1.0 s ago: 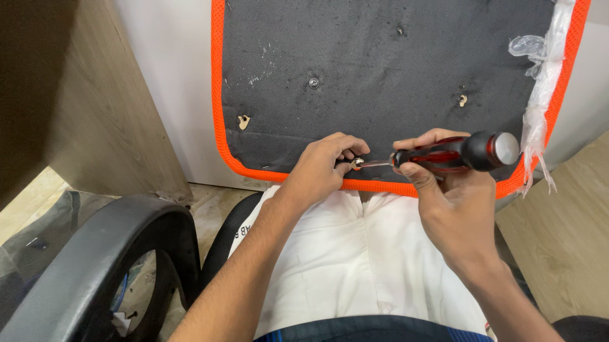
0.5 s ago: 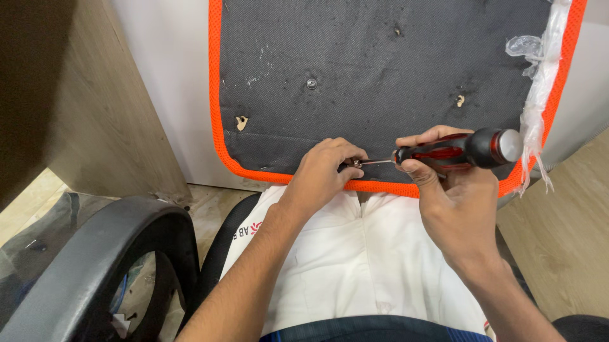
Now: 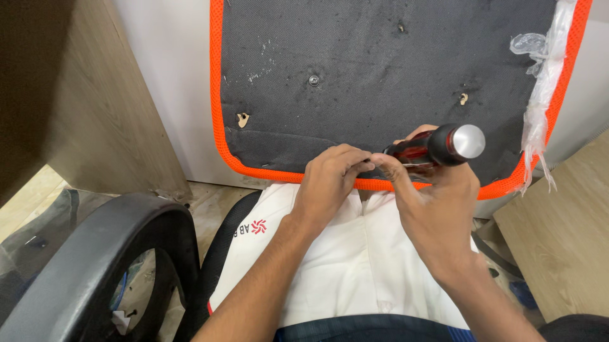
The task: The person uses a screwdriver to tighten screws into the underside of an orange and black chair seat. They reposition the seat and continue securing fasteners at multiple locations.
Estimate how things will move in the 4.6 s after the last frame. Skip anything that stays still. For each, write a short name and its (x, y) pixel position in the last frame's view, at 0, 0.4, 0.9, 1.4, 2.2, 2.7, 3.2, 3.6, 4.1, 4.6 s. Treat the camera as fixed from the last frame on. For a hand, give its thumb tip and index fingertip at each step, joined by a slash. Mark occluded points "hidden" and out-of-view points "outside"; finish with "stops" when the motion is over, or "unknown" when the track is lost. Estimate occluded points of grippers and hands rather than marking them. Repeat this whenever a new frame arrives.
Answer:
red and black screwdriver with silver cap: (425, 149) (415, 155) (413, 153) (415, 150) (426, 161) (428, 146) (429, 151) (426, 155) (423, 162) (419, 166)
right hand: (379, 157)/(402, 145) (383, 167)/(386, 137) (392, 167)/(389, 140) (380, 164)/(395, 141) (401, 171)/(406, 141) (404, 162)/(407, 129) (391, 165)/(406, 133) (380, 165)/(422, 147) (386, 170)/(419, 148) (383, 178)/(401, 154)

